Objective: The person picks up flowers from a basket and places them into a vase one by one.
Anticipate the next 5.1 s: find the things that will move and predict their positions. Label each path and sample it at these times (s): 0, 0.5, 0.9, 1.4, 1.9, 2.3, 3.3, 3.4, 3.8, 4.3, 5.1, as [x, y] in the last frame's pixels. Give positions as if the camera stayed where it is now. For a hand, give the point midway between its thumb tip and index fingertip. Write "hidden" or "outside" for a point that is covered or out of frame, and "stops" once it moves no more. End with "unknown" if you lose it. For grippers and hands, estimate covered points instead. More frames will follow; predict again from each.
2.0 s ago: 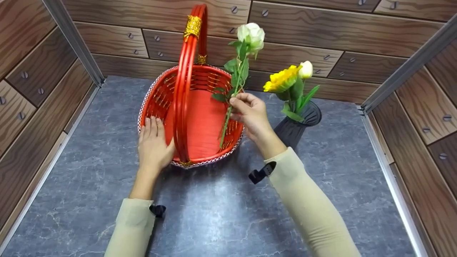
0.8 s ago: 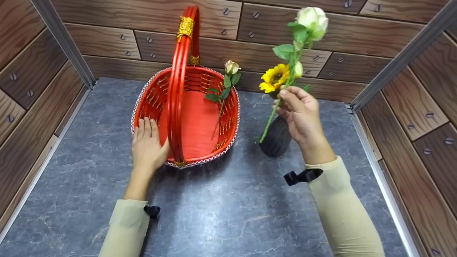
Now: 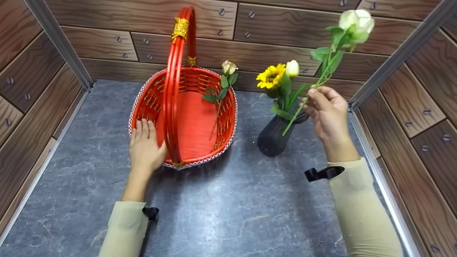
white rose with green stem: [336, 56] [353, 49] [357, 48] [344, 54] [330, 57] [320, 64] [316, 89] stops
right hand: [314, 95] [326, 89] [327, 88] [313, 99] [308, 101] [304, 108] [288, 112] [281, 114] [253, 116] [237, 117] [228, 121]

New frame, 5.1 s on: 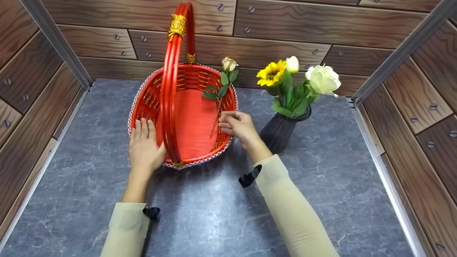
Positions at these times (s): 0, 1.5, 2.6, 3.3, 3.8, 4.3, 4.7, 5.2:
peach rose with dark leaves: [224, 89] [223, 89] [222, 88] [222, 85] [220, 76] [220, 76] [214, 76] [220, 78]
right hand: [229, 119] [226, 111] [225, 110] [222, 106] [217, 108] [215, 108] [214, 109] [221, 112]

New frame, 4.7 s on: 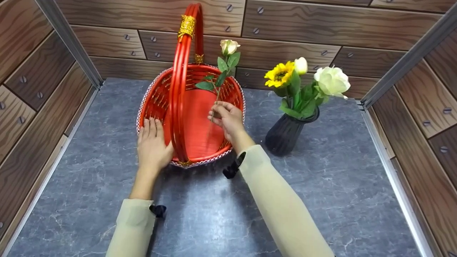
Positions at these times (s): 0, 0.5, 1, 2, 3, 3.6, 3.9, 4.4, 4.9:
peach rose with dark leaves: [222, 76] [228, 78] [237, 79] [270, 69] [321, 63] [334, 50] [327, 49] [311, 56] [303, 69]
right hand: [221, 110] [228, 112] [238, 114] [265, 116] [307, 107] [322, 94] [320, 94] [314, 101] [310, 107]

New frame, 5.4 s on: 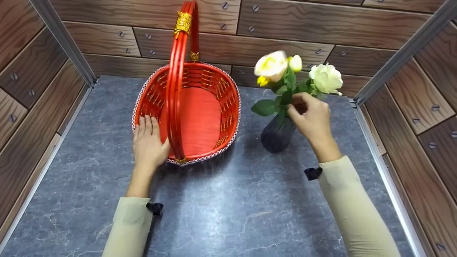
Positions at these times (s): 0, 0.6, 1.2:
peach rose with dark leaves: [278, 84] [286, 83] [295, 85]

